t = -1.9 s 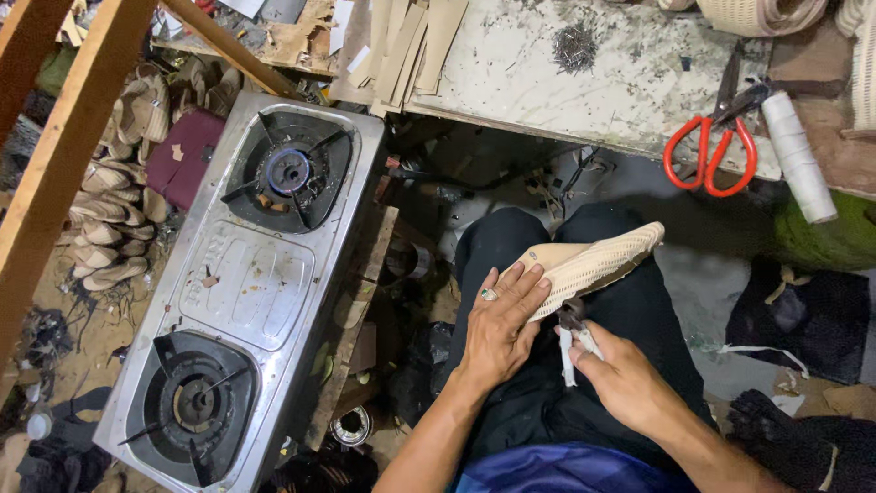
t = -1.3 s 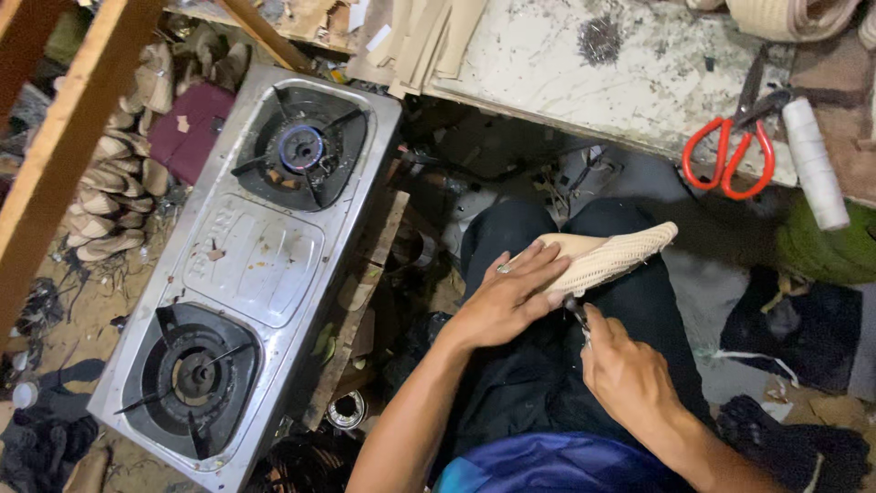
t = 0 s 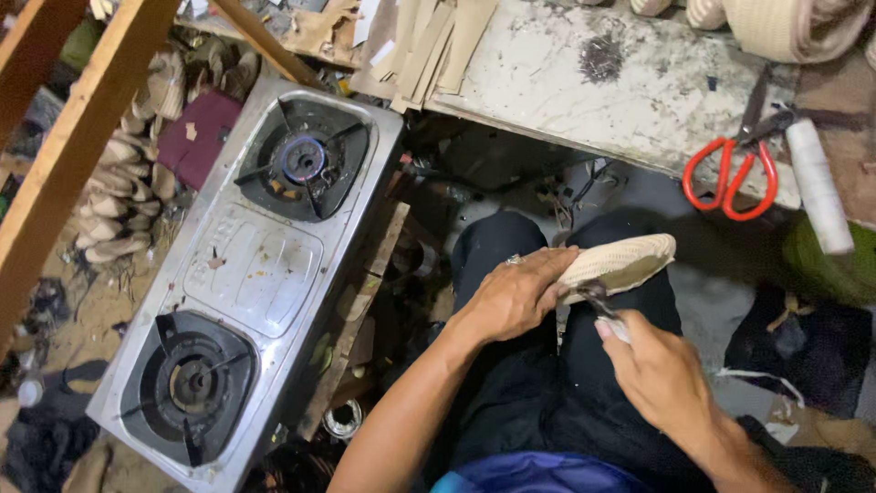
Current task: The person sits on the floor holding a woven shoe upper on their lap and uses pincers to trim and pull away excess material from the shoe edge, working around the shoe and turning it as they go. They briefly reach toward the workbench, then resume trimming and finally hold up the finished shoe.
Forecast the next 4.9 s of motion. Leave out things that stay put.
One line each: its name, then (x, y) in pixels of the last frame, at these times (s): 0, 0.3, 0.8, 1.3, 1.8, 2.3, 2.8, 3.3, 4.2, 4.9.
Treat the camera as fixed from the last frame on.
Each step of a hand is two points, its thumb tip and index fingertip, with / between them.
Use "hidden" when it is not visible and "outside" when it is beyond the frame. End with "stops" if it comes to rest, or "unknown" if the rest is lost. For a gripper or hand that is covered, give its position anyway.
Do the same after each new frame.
beige woven shoe: (606, 267) (606, 265) (602, 260) (584, 262) (586, 263) (561, 363) (527, 279) (263, 145) (576, 353) (576, 374)
pincers with white-wrapped handles: (608, 315) (614, 303) (621, 288) (613, 287) (628, 314) (693, 302) (713, 303) (695, 290) (647, 313) (625, 341)
left hand: (552, 293)/(570, 251) (556, 288)/(571, 247) (556, 281)/(568, 239) (542, 313)/(521, 262) (541, 313)/(523, 261) (556, 362)/(548, 278) (492, 328)/(490, 253) (302, 203)/(249, 150) (578, 379)/(539, 286) (600, 340)/(590, 275)
right hand: (604, 329)/(616, 323) (612, 320)/(622, 307) (619, 303)/(628, 300) (613, 308)/(622, 307) (589, 305)/(597, 302) (686, 305)/(665, 308) (706, 298)/(687, 302) (686, 289)/(669, 291) (600, 333)/(601, 324) (627, 363)/(620, 330)

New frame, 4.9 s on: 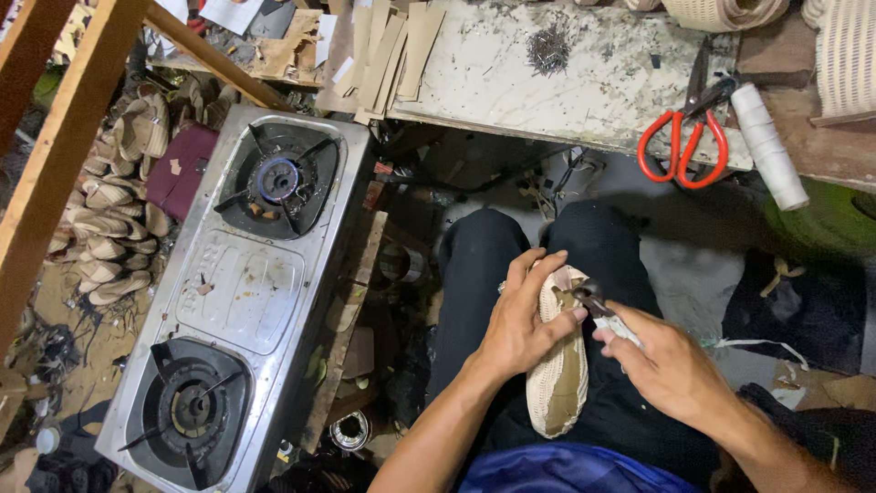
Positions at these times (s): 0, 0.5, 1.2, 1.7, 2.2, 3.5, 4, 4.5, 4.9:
beige woven shoe: (558, 353) (562, 355) (560, 362) (558, 363) (559, 365) (559, 371) stops
pincers with white-wrapped handles: (606, 316) (590, 303) (608, 339) (595, 315) (602, 341) (603, 341) (602, 352) (606, 350) (615, 359)
left hand: (578, 317)/(560, 255) (582, 323)/(570, 247) (569, 308)/(570, 267) (571, 323)/(579, 264) (570, 309)/(583, 277) stops
right hand: (609, 338)/(601, 306) (636, 344)/(604, 288) (602, 359)/(604, 313) (630, 358)/(609, 298) (603, 368)/(607, 312) (608, 380)/(611, 315) (594, 372)/(605, 322) (604, 375)/(607, 323) (610, 378)/(616, 331)

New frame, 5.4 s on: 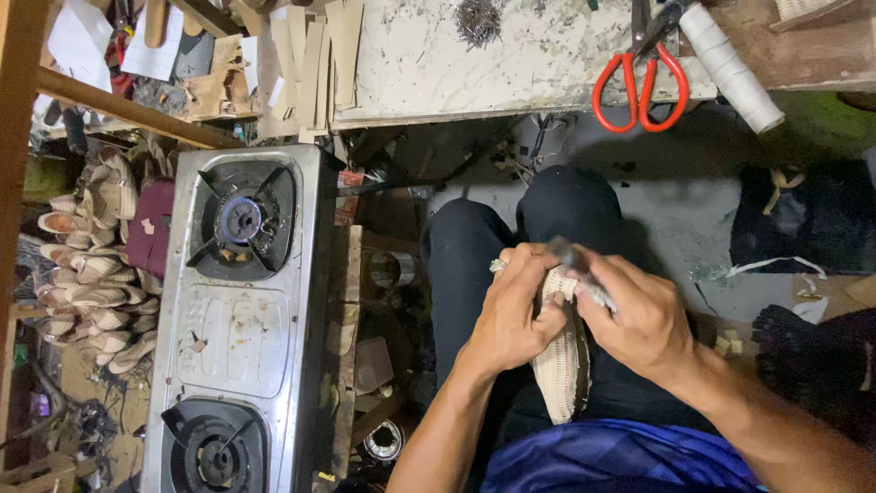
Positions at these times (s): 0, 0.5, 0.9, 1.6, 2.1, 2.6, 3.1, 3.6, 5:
beige woven shoe: (561, 345) (559, 346) (564, 345) (554, 345) (560, 347) (558, 350) (561, 355) (561, 358) (544, 331)
pincers with white-wrapped handles: (586, 281) (599, 322) (604, 312) (592, 320) (604, 318) (600, 327) (589, 341) (581, 331) (618, 308)
left hand: (555, 303)/(561, 258) (553, 297)/(561, 253) (567, 293)/(569, 247) (557, 293)/(561, 258) (558, 300)/(558, 261) (557, 308)/(565, 260) (550, 314)/(560, 277) (551, 324)/(561, 285) (524, 263)/(534, 255)
right hand: (578, 286)/(578, 247) (598, 340)/(596, 304) (611, 345)/(604, 284) (595, 345)/(595, 291) (607, 340)/(593, 292) (605, 356)/(605, 302) (597, 367)/(597, 313) (591, 354)/(601, 337) (605, 329)/(604, 310)

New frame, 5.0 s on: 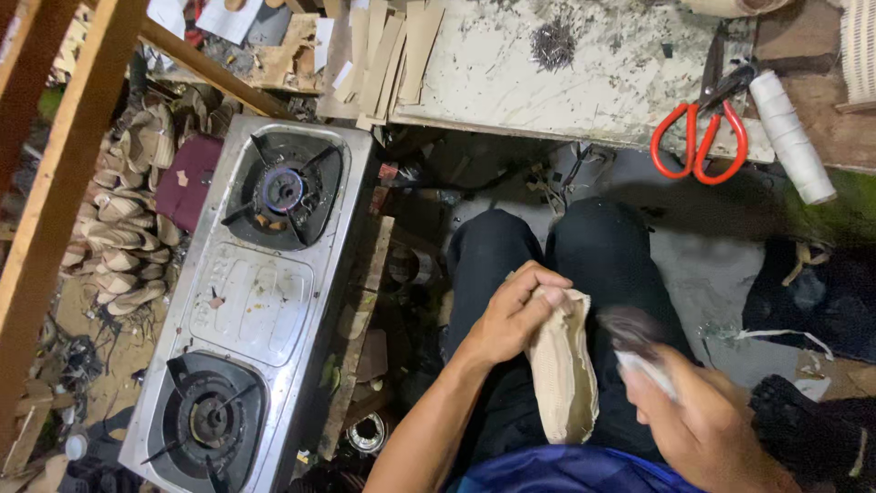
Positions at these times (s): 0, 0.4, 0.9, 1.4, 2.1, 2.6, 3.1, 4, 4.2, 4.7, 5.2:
beige woven shoe: (563, 364) (563, 364) (529, 297) (536, 320) (517, 282) (516, 301) (516, 299) (517, 309) (512, 306) (512, 310) (511, 298)
pincers with white-wrapped handles: (641, 356) (668, 405) (561, 323) (582, 343) (539, 315) (539, 364) (527, 340) (522, 373) (528, 395) (530, 370) (606, 431)
left hand: (556, 294)/(566, 288) (540, 273)/(557, 283) (496, 277)/(502, 250) (518, 319)/(522, 298) (488, 290)/(490, 258) (484, 322)/(489, 292) (487, 318)/(493, 289) (487, 332)/(494, 301) (473, 326)/(485, 296) (484, 345)/(489, 306) (445, 307)/(458, 288)
right hand: (625, 374)/(625, 355) (608, 371)/(612, 360) (563, 338)/(565, 347) (588, 354)/(565, 348) (555, 341)/(530, 281) (550, 368)/(518, 367) (549, 369)/(529, 315) (530, 391)/(516, 343) (527, 404)/(516, 379) (527, 386)/(527, 391) (604, 440)/(592, 414)

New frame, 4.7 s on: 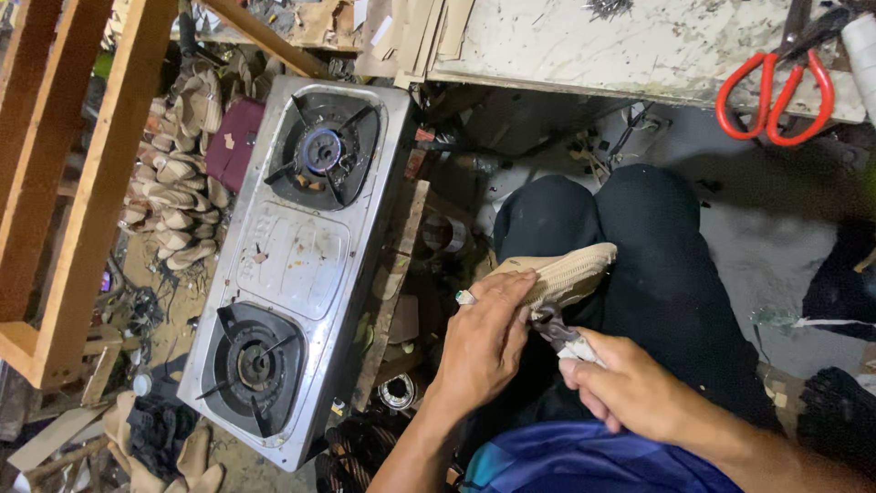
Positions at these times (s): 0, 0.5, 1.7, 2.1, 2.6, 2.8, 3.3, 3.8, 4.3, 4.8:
beige woven shoe: (556, 281) (554, 269) (624, 234) (609, 238) (623, 243) (622, 241) (621, 239) (621, 240) (622, 234) (629, 236)
pincers with white-wrapped handles: (571, 345) (650, 414) (664, 389) stops
hammer with white-wrapped handle: (862, 55) (862, 55) (862, 55) (862, 55) (862, 55) (862, 55) (813, 29) (658, 226) (561, 267) (522, 270)
left hand: (523, 316)/(531, 275) (483, 276)/(497, 256) (558, 277)/(552, 219) (560, 278)/(557, 224) (565, 280)/(565, 238) (565, 279)/(565, 241) (563, 276)/(564, 244) (561, 276)/(548, 240) (564, 271)/(548, 231) (574, 276)/(550, 219)
right hand: (565, 362)/(564, 367) (644, 424)/(632, 397) (549, 242)/(547, 232) (590, 221)/(591, 209) (761, 139)/(775, 139) (822, 106)/(840, 101) (827, 76)/(850, 53) (731, 295)/(744, 272) (650, 324)/(645, 300) (636, 316)/(635, 264)

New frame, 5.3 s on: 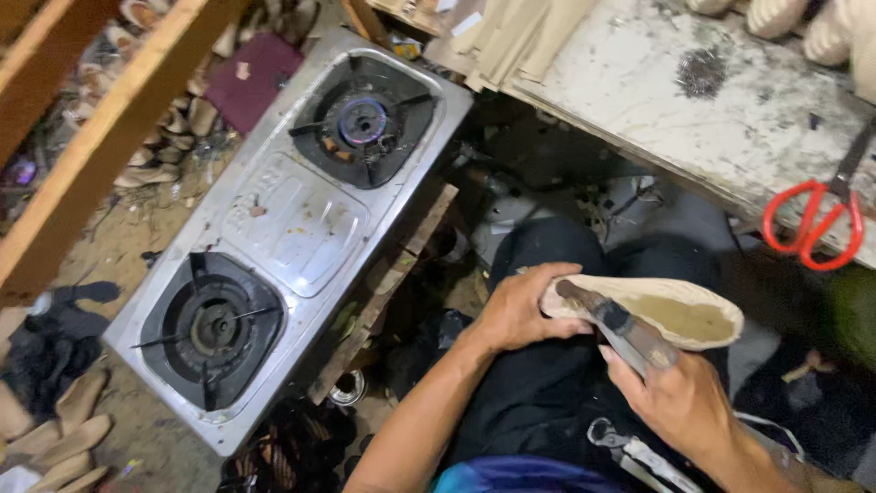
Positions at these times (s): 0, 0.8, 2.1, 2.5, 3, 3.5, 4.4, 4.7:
hammer with white-wrapped handle: (627, 340) (628, 333) (719, 408) (661, 365) (764, 393) (781, 382) outside outside
left hand: (580, 327)/(574, 267) (575, 305)/(571, 262) (578, 319)/(566, 265) (576, 331)/(568, 273) (601, 303)/(621, 266) (595, 306)/(612, 273) (590, 317)/(614, 281) (588, 316)/(610, 280)
right hand: (616, 371)/(620, 334) (603, 356)/(615, 335) (639, 387)/(646, 366) (651, 398)/(666, 391) (722, 399)/(727, 398) (737, 412)/(741, 401) (763, 431)/(783, 410) (782, 438)/(784, 415)

